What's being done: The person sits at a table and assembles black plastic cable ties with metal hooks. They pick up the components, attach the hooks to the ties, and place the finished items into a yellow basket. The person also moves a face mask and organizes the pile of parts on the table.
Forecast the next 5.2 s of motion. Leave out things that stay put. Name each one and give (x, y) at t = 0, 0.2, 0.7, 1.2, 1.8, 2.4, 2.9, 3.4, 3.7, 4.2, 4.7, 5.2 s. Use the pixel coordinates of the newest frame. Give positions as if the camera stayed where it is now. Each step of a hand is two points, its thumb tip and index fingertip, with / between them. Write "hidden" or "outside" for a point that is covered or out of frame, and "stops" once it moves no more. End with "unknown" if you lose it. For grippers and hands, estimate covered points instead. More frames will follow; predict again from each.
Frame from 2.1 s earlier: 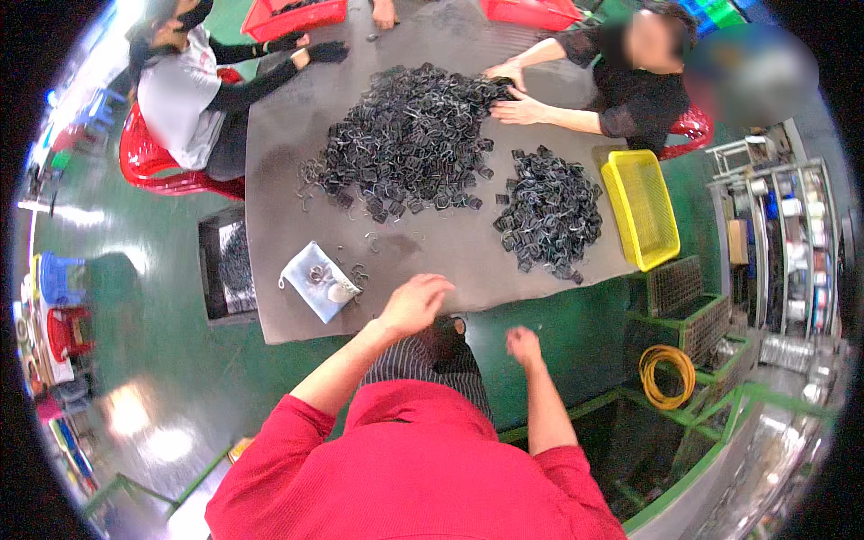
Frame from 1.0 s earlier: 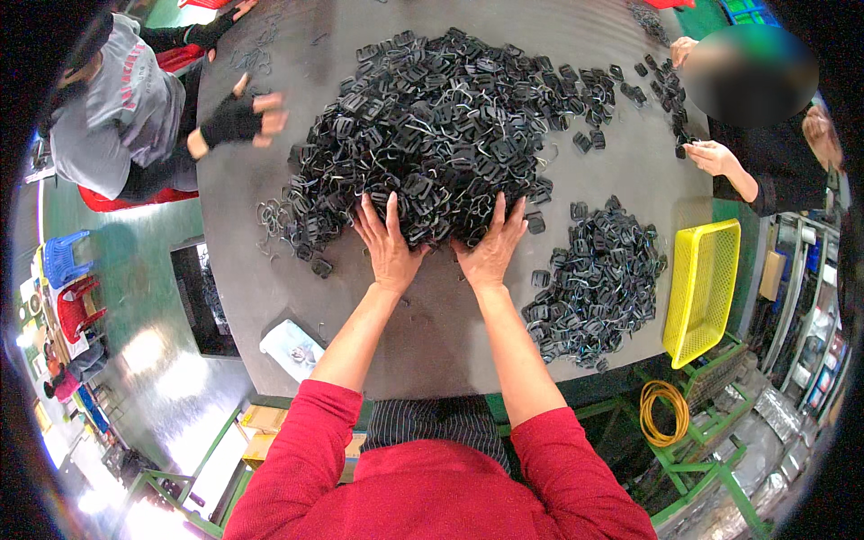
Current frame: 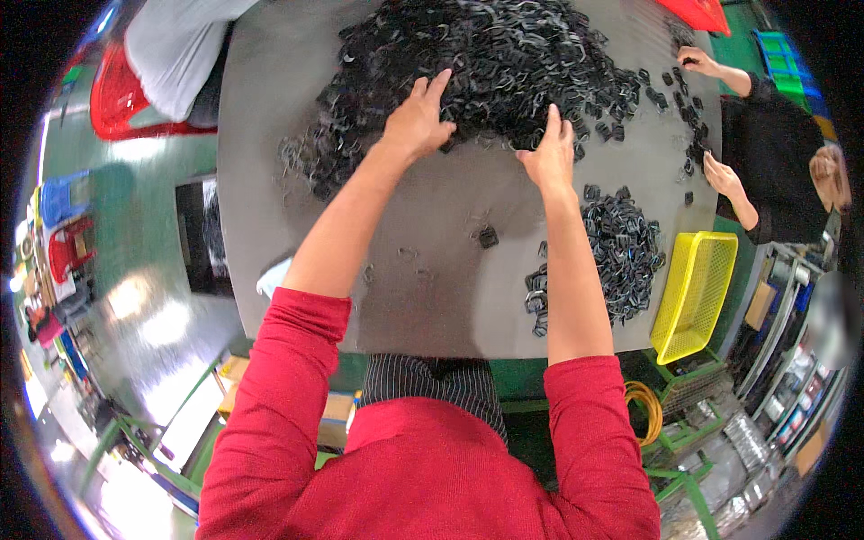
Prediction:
light blue fabric pouch: (274, 279) (274, 279) (304, 285) (286, 294) (266, 312) (281, 300) stops
handful of black plastic buckles: hidden hidden hidden hidden hidden hidden hidden (498, 161) (513, 201) (486, 181) (474, 149) (468, 148)
handful of black plastic buckles: hidden hidden hidden hidden hidden hidden hidden hidden (481, 244) (429, 147) (428, 148) (413, 164)
left hand: (452, 128)/(445, 73) (323, 162)/(310, 141) (318, 315)/(290, 323) (286, 319)/(288, 311) (267, 332)/(269, 325) (270, 320)/(251, 305) (438, 283)/(436, 259) (467, 230)/(469, 209) (480, 253)/(482, 236) (443, 149)/(427, 141) (445, 156)/(425, 138) (414, 156)/(421, 160)
right hand: (520, 151)/(558, 108) (504, 200)/(524, 164) (430, 350)/(406, 341) (355, 346)/(331, 335) (417, 272)/(447, 261) (473, 227)/(511, 223) (503, 222)/(506, 204) (502, 163)/(508, 148) (508, 193)/(514, 178) (474, 176)/(480, 177) (465, 151)/(482, 150) (462, 155)/(479, 146)

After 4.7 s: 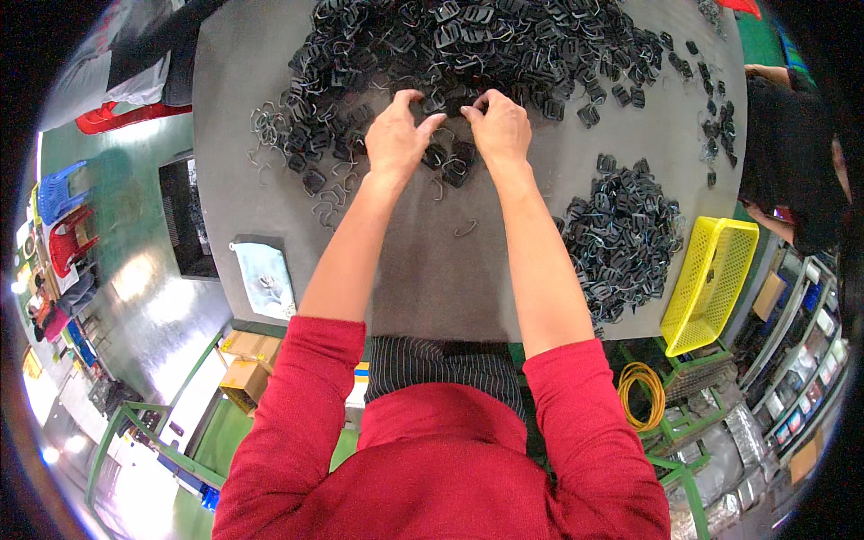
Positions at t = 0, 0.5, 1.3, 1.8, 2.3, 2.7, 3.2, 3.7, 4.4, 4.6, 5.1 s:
handful of black plastic buckles: (473, 108) (465, 107) (484, 153) (466, 188) (451, 194) (498, 180) (453, 158) (418, 130) (590, 228) (674, 285) (715, 279)
handful of black plastic buckles: (419, 108) (399, 126) (398, 150) (427, 187) (385, 87) (374, 168) (377, 119) (358, 149) (567, 222) (677, 282) (711, 294)
left hand: (438, 116)/(415, 97) (399, 116)/(408, 120) (426, 155)/(418, 156) (433, 195)/(417, 182) (405, 83)/(379, 79) (389, 144)/(407, 144) (382, 126)/(365, 113) (364, 116)/(370, 119) (577, 195)/(579, 191) (691, 265)/(685, 265) (711, 275)/(704, 250)
right hand: (461, 111)/(482, 110) (458, 115)/(478, 105) (471, 155)/(483, 152) (468, 193)/(484, 192) (450, 201)/(463, 187) (476, 159)/(478, 158) (442, 154)/(446, 151) (407, 135)/(423, 126) (613, 203)/(593, 198) (694, 272)/(686, 264) (720, 294)/(716, 286)

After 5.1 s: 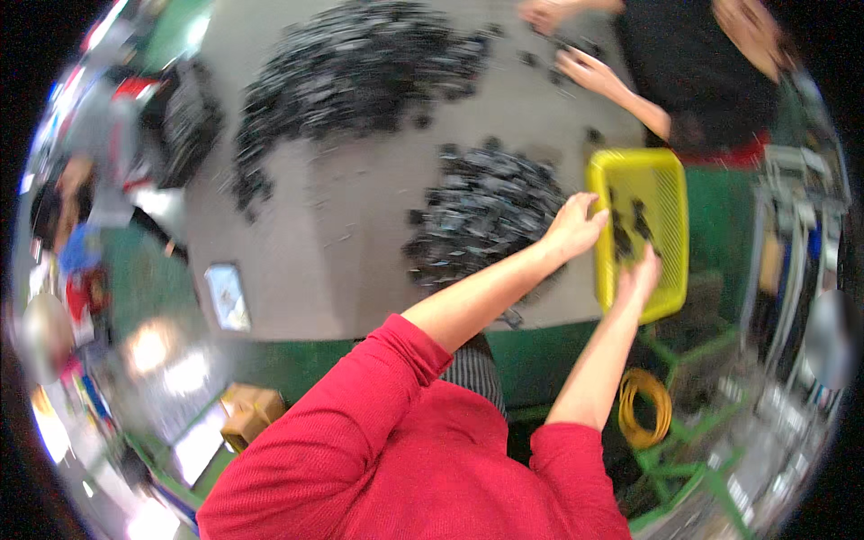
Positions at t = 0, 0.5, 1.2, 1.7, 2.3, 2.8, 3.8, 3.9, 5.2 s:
handful of black plastic buckles: hidden hidden (320, 195) (328, 182) (323, 179) (302, 173) (335, 165) (335, 160) (289, 160)
handful of black plastic buckles: hidden hidden hidden (281, 180) (264, 216) (266, 212) (262, 187) (260, 183) (250, 224)
left hand: (604, 214)/(594, 196) (253, 205)/(243, 196) (271, 194)/(273, 190) (285, 178)/(274, 179) (262, 208)/(268, 211) (272, 204)/(272, 205) (262, 180)/(253, 188) (266, 180)/(253, 187) (247, 208)/(257, 207)
right hand: (647, 240)/(649, 239) (302, 210)/(296, 178) (315, 201)/(322, 177) (318, 174)/(319, 172) (318, 177)/(315, 166) (301, 171)/(305, 158) (318, 171)/(334, 165) (319, 165)/(336, 158) (277, 170)/(294, 156)

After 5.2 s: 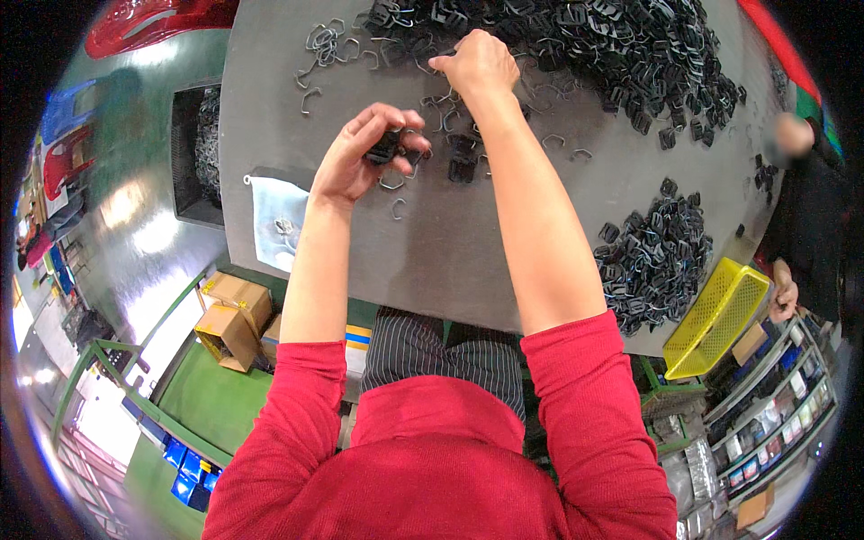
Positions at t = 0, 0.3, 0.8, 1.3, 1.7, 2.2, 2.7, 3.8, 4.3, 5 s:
handful of black plastic buckles: (456, 57) (570, 135) (555, 147) (508, 146) (538, 159) (531, 198) (475, 198) (704, 331) hidden hidden
handful of black plastic buckles: (390, 147) (480, 103) (411, 129) (466, 129) (412, 160) (391, 169) (438, 150) (736, 312) hidden hidden
left hand: (396, 117)/(409, 119) (493, 107)/(464, 92) (431, 95)/(444, 94) (482, 139)/(467, 128) (446, 144)/(454, 113) (414, 139)/(434, 131) (450, 153)/(453, 137) (743, 337)/(738, 305) (409, 169)/(392, 150) (365, 15)/(363, 13)
right hand: (432, 61)/(463, 53) (566, 101)/(559, 97) (534, 123)/(537, 122) (508, 150)/(522, 139) (525, 165)/(541, 143) (524, 200)/(535, 182) (470, 185)/(489, 170) (723, 327)/(724, 328) (494, 203)/(501, 178) (473, 59)/(471, 45)

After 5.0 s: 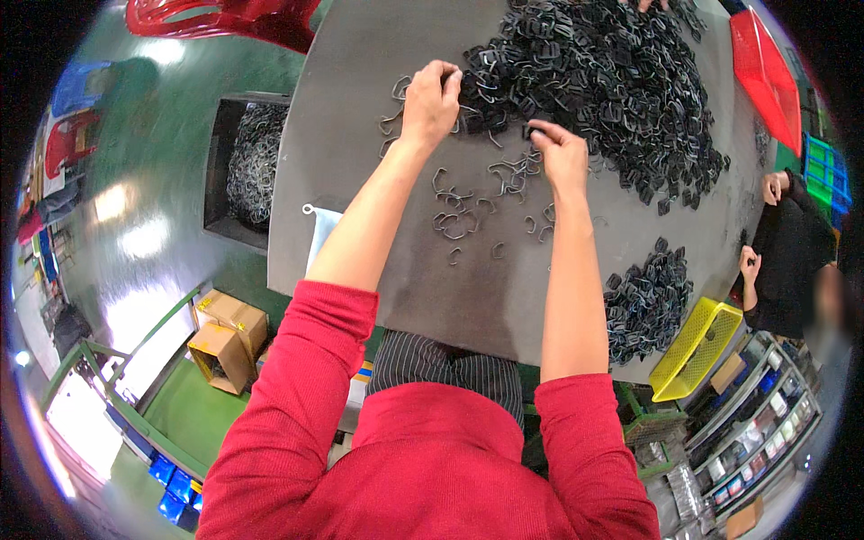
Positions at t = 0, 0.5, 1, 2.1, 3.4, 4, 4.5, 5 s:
handful of black plastic buckles: (532, 132) (556, 176) (584, 187) (560, 193) (564, 184) (573, 199) (520, 154) (603, 200)
handful of black plastic buckles: hidden (470, 136) (527, 139) (474, 138) (437, 161) (484, 164) (487, 163) (462, 187)
left hand: (458, 80)/(454, 76) (472, 124)/(476, 118) (539, 141)/(527, 128) (470, 122)/(465, 126) (452, 150)/(451, 113) (485, 163)/(469, 158) (496, 171)/(484, 157) (486, 159)/(487, 168)
right hand: (532, 136)/(531, 123) (565, 172)/(566, 168) (583, 163)/(575, 166) (543, 191)/(545, 191) (548, 178)/(550, 181) (569, 177)/(561, 173) (523, 148)/(532, 148) (612, 181)/(602, 174)

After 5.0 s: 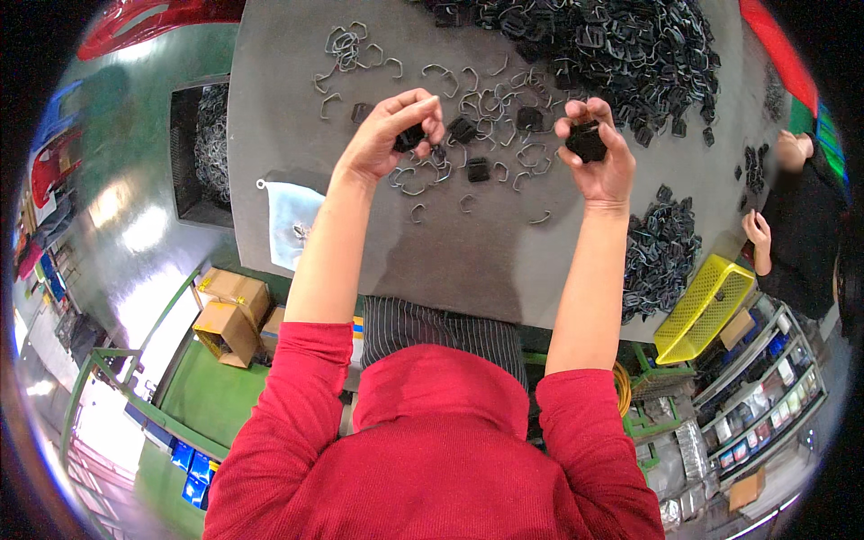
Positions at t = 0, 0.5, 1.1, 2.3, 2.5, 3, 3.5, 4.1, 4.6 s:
handful of black plastic buckles: (585, 140) (528, 129) (530, 177) (476, 167) (526, 199) (702, 331) hidden hidden hidden
handful of black plastic buckles: (409, 136) (455, 138) (362, 164) (371, 161) (464, 192) (715, 330) hidden hidden hidden
bunch of loose metal hooks: (466, 121) (466, 121) (466, 121) (466, 121) (466, 121) (466, 121) (466, 121) (445, 122) (424, 150)
left hand: (434, 101)/(437, 112) (463, 140)/(447, 135) (371, 137)/(386, 129) (382, 156)/(368, 158) (481, 187)/(466, 186) (712, 337)/(716, 312) (571, 249)/(584, 228) (391, 44)/(376, 13) (367, 135)/(383, 108)
right hand: (595, 117)/(582, 108) (531, 128)/(542, 132) (530, 174)/(542, 181) (490, 168)/(489, 154) (533, 210)/(534, 203) (698, 327)/(701, 326) (657, 276)/(680, 267) (520, 86)/(566, 82) (493, 174)/(513, 148)

